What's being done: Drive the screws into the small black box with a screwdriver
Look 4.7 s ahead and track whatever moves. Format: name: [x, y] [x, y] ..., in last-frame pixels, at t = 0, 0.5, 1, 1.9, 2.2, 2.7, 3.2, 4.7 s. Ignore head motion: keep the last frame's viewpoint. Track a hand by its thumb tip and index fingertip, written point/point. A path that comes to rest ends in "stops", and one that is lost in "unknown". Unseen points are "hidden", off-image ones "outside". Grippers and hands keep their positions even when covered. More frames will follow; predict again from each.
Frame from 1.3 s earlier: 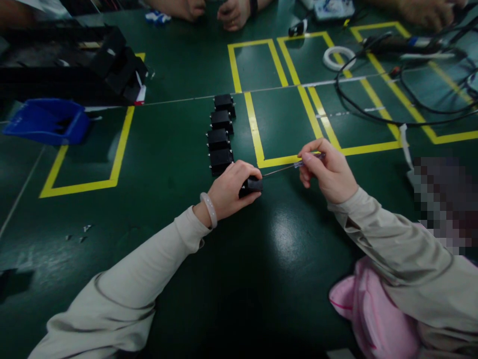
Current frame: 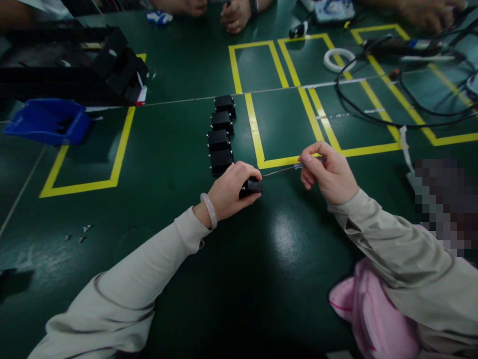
right hand: [300, 154]/[306, 161] [299, 155]/[304, 160] [299, 153]/[306, 162] [301, 152]/[307, 159] [304, 150]/[312, 155] [306, 146]/[311, 156] [303, 150]/[312, 154] [301, 150]/[309, 159]

